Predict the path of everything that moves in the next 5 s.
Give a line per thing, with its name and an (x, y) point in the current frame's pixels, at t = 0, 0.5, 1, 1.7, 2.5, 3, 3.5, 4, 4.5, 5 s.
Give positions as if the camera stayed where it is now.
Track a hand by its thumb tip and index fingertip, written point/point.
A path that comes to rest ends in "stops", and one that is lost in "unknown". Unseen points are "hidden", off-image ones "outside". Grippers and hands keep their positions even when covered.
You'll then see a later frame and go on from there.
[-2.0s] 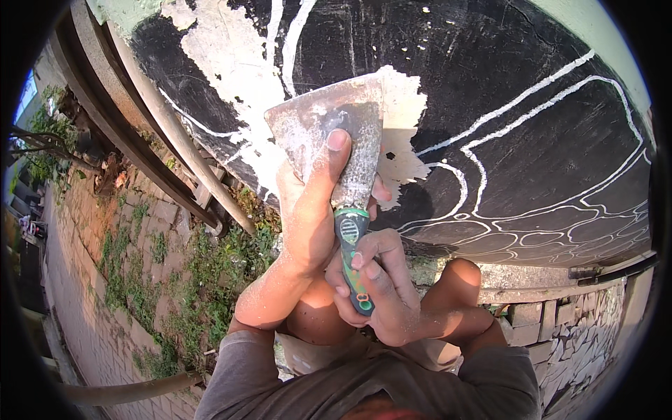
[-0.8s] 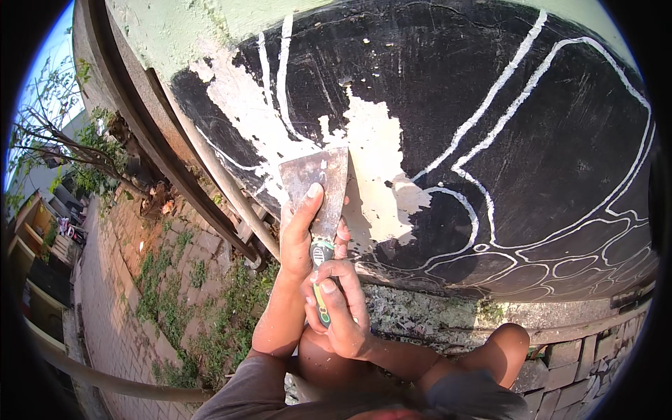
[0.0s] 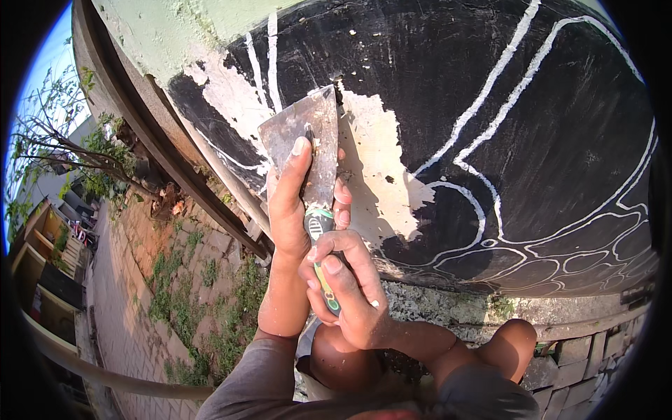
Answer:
metal paint scraper with green and black handle: (317, 184) (316, 181) (312, 206) (329, 196) (312, 185) (314, 198) (299, 191) (305, 208) (313, 219) (279, 176)
left hand: (298, 149)/(334, 156) (293, 144)/(331, 150) (289, 167)/(320, 176) (300, 154)/(343, 158) (283, 150)/(325, 152) (290, 154)/(328, 158) (278, 164)/(308, 161) (286, 177)/(316, 184) (293, 181)/(320, 191) (256, 150)/(288, 155)
right hand: (332, 266)/(315, 258) (333, 265)/(315, 259) (326, 273)/(309, 271) (352, 272)/(330, 272) (336, 259)/(317, 258) (334, 264)/(317, 262) (319, 260)/(299, 261) (317, 267)/(302, 267) (324, 274)/(309, 273) (301, 237)/(281, 239)

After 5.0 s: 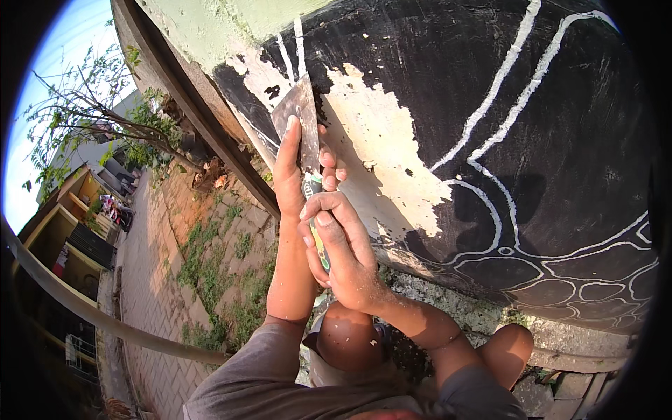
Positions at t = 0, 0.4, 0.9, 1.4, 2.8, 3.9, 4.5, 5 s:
metal paint scraper with green and black handle: (309, 160) (307, 182) (315, 179) (302, 176) (278, 129) (305, 151) (333, 152) (331, 184)
left hand: (291, 134)/(320, 141) (288, 147)/(313, 154) (294, 146)/(321, 151) (280, 140)/(306, 143) (260, 109)/(293, 118) (286, 112)/(321, 127) (318, 112)/(343, 115) (317, 134)/(341, 143)
right hand: (321, 217)/(304, 217) (316, 232)/(301, 231) (323, 235)/(307, 233) (312, 231)/(294, 226) (289, 200)/(270, 199) (316, 215)/(299, 209) (344, 212)/(328, 207) (339, 238)/(325, 234)

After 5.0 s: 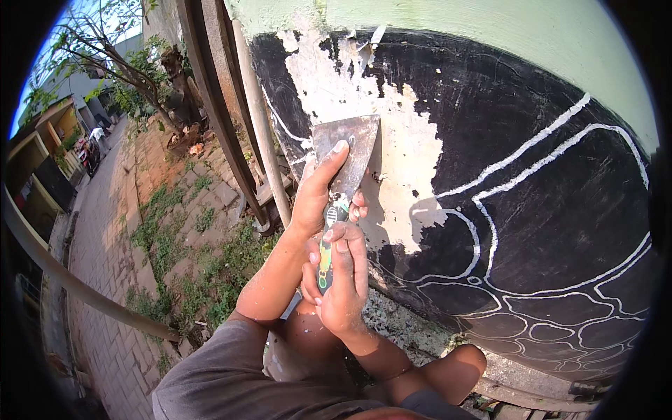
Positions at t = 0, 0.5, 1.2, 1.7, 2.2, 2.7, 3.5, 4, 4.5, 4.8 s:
metal paint scraper with green and black handle: (341, 183) (327, 137) (338, 156) (320, 115) (325, 161) (304, 122) (339, 132) (342, 167) (349, 137) (356, 151)
left hand: (338, 132)/(356, 147) (315, 98)/(343, 119) (327, 110)/(355, 135) (306, 94)/(334, 116) (317, 113)/(340, 138) (291, 88)/(319, 109) (328, 96)/(357, 125) (342, 116)/(361, 142) (346, 111)/(372, 144) (351, 108)/(375, 139)
right hand: (339, 236)/(325, 229) (328, 201)/(312, 197) (336, 221)/(321, 216) (322, 188)/(304, 184) (321, 216)/(306, 210) (309, 187)/(291, 183) (339, 206)/(319, 198) (341, 225)/(319, 218) (348, 217)/(325, 208) (353, 226)/(330, 216)

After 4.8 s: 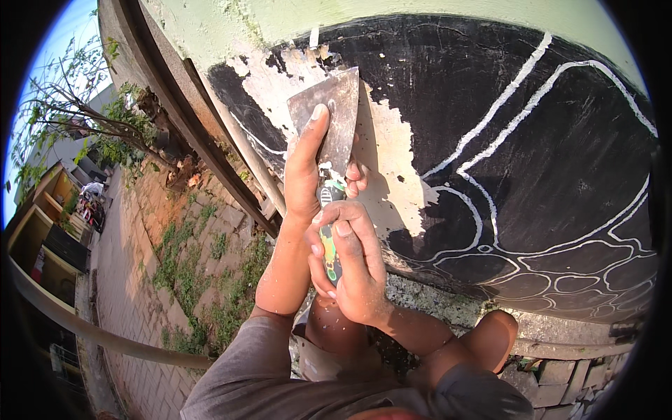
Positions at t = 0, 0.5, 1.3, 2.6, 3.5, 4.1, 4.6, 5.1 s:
metal paint scraper with green and black handle: (332, 156) (339, 137) (365, 151) (381, 126) (355, 186) (341, 165) (334, 141) (376, 169)
left hand: (317, 116)/(350, 139) (328, 92)/(362, 108) (354, 99)/(383, 116) (370, 85)/(396, 101) (339, 121)/(367, 135) (321, 110)/(352, 124) (313, 100)/(348, 120) (360, 106)/(390, 114)
right hand: (346, 231)/(322, 226) (362, 212)/(350, 184) (382, 220)/(370, 196) (404, 205)/(388, 173) (367, 245)/(340, 230) (358, 224)/(326, 213) (354, 217)/(320, 206) (398, 229)/(373, 198)

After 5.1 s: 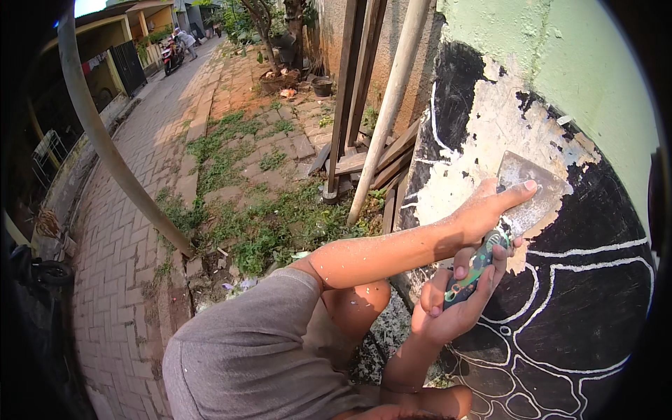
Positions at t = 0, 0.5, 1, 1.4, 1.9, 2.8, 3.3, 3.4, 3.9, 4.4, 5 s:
metal paint scraper with green and black handle: (512, 217) (459, 259) (399, 273) (368, 275) (371, 278) (394, 292) (426, 295) (421, 296) (420, 286) (427, 287) (427, 280)
left hand: (536, 172)/(537, 187) (471, 251)/(464, 249) (380, 270)/(389, 253) (423, 278)/(435, 255) (466, 372)/(484, 358) (447, 304)/(462, 281) (410, 299)/(427, 296) (412, 283)/(429, 288) (423, 278)/(434, 286) (433, 275)/(444, 283) (435, 274)/(449, 281)
right hand: (500, 267)/(497, 235) (406, 280)/(434, 272) (357, 283)/(373, 280) (331, 288)/(343, 279) (338, 293)/(348, 284) (376, 306)/(385, 293) (400, 317)/(416, 301) (400, 314)/(414, 301) (396, 307)/(414, 295) (402, 307)/(415, 296) (401, 301)/(414, 291)

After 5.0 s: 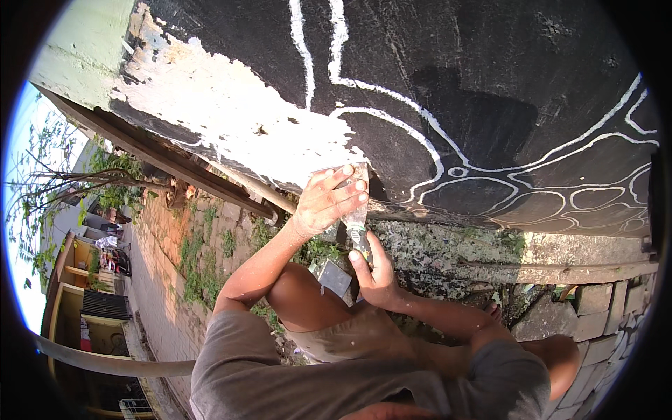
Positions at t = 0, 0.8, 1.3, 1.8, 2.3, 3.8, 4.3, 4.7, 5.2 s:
metal paint scraper with green and black handle: (351, 210) (347, 198) (347, 200) (328, 180) (295, 159) (318, 167) (321, 169) (310, 186) (290, 158)
left hand: (350, 198)/(364, 192) (349, 185)/(361, 178) (351, 180)/(363, 173) (334, 161)/(334, 151) (313, 136)/(302, 122) (328, 146)/(330, 129) (332, 154)/(334, 135) (317, 169)/(320, 159) (303, 151)/(303, 140)
right hand: (352, 250)/(360, 226) (349, 246)/(357, 219) (345, 247)/(355, 219) (338, 238)/(349, 196) (317, 229)/(326, 182) (314, 222)/(338, 174) (329, 227)/(349, 173) (320, 245)/(329, 199) (309, 230)/(318, 185)

